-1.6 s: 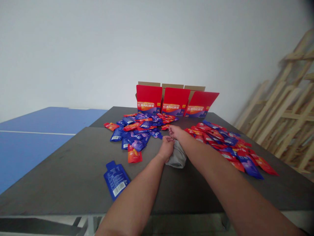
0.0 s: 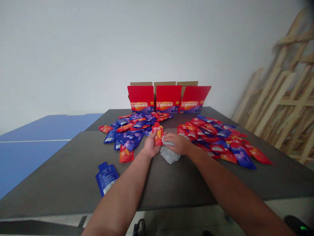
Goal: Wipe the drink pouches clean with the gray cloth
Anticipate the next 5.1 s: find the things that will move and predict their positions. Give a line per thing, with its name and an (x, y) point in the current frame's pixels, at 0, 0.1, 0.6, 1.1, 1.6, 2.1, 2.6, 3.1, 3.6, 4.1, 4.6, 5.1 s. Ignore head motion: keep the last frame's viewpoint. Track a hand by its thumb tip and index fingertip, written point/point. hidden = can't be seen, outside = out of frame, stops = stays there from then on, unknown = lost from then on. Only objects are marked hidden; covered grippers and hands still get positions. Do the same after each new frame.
gray cloth: (170, 153) (170, 153) (174, 147) (169, 149) (171, 150) (174, 146) (175, 139) (173, 146) (172, 145) (173, 151) (177, 145) (180, 137)
red drink pouch: (158, 134) (160, 135) (165, 139) (158, 136) (162, 141) (163, 141) (160, 137) (162, 142) (156, 136) (160, 136) (166, 143) (159, 136)
left hand: (157, 131)/(160, 128) (159, 132)/(163, 129) (166, 137)/(168, 131) (157, 130)/(164, 131) (161, 132)/(167, 136) (161, 133)/(168, 136) (160, 132)/(164, 137) (165, 136)/(168, 139) (156, 132)/(157, 130) (158, 131)/(161, 131) (166, 136)/(169, 134) (155, 131)/(162, 132)
right hand: (170, 144)/(165, 144) (168, 146)/(163, 148) (171, 135)/(167, 134) (164, 145)/(161, 141) (165, 140)/(159, 138) (173, 131)/(169, 128) (159, 147)/(152, 147) (170, 133)/(167, 130) (171, 132)/(169, 130) (166, 145)/(160, 145) (173, 133)/(169, 131) (163, 148)/(158, 149)

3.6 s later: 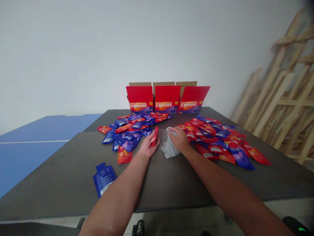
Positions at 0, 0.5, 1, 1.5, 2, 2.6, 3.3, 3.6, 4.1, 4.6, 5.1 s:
gray cloth: (170, 146) (171, 152) (175, 146) (178, 138) (173, 148) (172, 146) (166, 150) (167, 148) (161, 148) stops
red drink pouch: (155, 136) (158, 137) (165, 144) (157, 137) (162, 145) (159, 140) (160, 147) (162, 145) (156, 136) (180, 120) (216, 126)
left hand: (154, 133)/(156, 131) (156, 131)/(160, 132) (165, 136)/(167, 135) (154, 131)/(161, 132) (163, 135)/(169, 137) (158, 133)/(164, 133) (161, 132)/(170, 137) (166, 139)/(168, 136) (153, 132)/(159, 130) (157, 131)/(157, 129) (160, 133)/(160, 129)
right hand: (169, 133)/(168, 130) (165, 145)/(159, 146) (172, 134)/(167, 132) (161, 149)/(156, 149) (167, 137)/(162, 135) (168, 136)/(164, 134) (164, 138)/(159, 137) (169, 134)/(165, 131) (163, 144)/(162, 130) (182, 124)/(180, 119) (216, 124)/(213, 122)

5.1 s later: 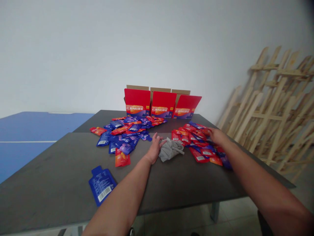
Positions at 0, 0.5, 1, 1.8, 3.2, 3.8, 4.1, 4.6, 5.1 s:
gray cloth: (170, 149) (170, 149) (170, 149) (170, 149) (175, 153) (177, 146) (172, 158) (177, 152) (177, 145)
red drink pouch: (207, 132) (199, 131) hidden hidden hidden hidden hidden hidden hidden
blue drink pouch: hidden hidden (145, 136) (161, 139) (161, 142) (159, 142) (157, 140) (160, 150) (159, 144)
left hand: (158, 136)/(157, 133) (165, 141)/(165, 137) (167, 146)/(168, 142) (157, 135)/(164, 136) (160, 138)/(164, 136) (157, 136)/(164, 137) (154, 134)/(164, 139) (164, 139)/(170, 144) (161, 139)/(165, 139)
right hand: (207, 130)/(204, 129) (199, 133)/(195, 131) (145, 136)/(145, 132) (167, 142)/(166, 142) (165, 145)/(160, 142) (172, 136)/(169, 133) (158, 156)/(153, 155) (166, 142)/(163, 138) (174, 134)/(173, 132)

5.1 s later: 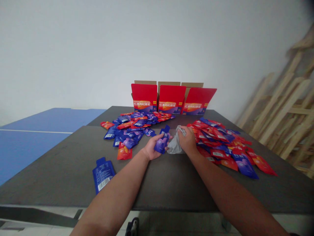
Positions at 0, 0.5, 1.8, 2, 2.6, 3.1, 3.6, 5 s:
gray cloth: (176, 142) (171, 153) (169, 155) (172, 153) (171, 151) (171, 152) (174, 145) (172, 147)
left hand: (164, 135)/(169, 135) (162, 134)/(168, 134) (161, 133)/(163, 132) (166, 136)/(167, 133) (160, 132)/(166, 133) (164, 133)/(172, 138) (164, 134)/(171, 137) (164, 142)/(170, 136)
right hand: (179, 130)/(178, 128) (168, 142)/(164, 140) (166, 150)/(160, 150) (169, 143)/(163, 140) (168, 144)/(163, 141) (168, 142)/(163, 138) (176, 133)/(174, 130) (175, 134)/(174, 132)

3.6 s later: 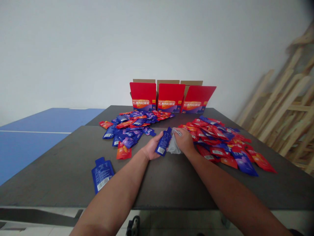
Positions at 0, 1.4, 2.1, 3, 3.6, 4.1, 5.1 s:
gray cloth: (174, 144) (171, 145) (167, 151) stops
blue drink pouch: (163, 142) (162, 143) (163, 136) hidden hidden hidden hidden
left hand: (163, 132)/(171, 136) (164, 141)/(170, 134) (159, 130)/(167, 129) (169, 135)/(170, 132) (171, 140)/(171, 134) (171, 140)/(170, 133) (158, 131)/(172, 140)
right hand: (175, 132)/(173, 129) (174, 133)/(174, 131) (169, 141)/(162, 133) unknown

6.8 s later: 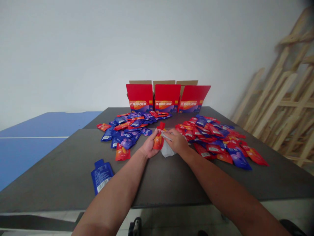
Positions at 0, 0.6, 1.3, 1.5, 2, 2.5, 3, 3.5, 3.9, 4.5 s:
gray cloth: (167, 148) (169, 144) (166, 149) (167, 146) (160, 154) (162, 153) (165, 145) (167, 143) (166, 153) (167, 150)
red drink pouch: (159, 138) (156, 137) (158, 140) (159, 140) (155, 135) (158, 140) (160, 144) (155, 136) (154, 134) (160, 137)
left hand: (160, 131)/(167, 132) (154, 130)/(163, 131) (158, 131)/(167, 134) (159, 131)/(168, 134) (152, 129)/(162, 134) (160, 132)/(166, 136) (163, 134)/(170, 136) (154, 132)/(156, 131) (152, 130)/(155, 127) (161, 133)/(163, 131)
right hand: (165, 139)/(161, 134) (168, 136)/(164, 132) (165, 140)/(160, 135) (168, 137)/(164, 131) (157, 150)/(151, 149) (162, 143)/(155, 140) (167, 136)/(164, 129) (170, 133)/(168, 127) (165, 144)/(159, 141) (166, 141)/(161, 137)

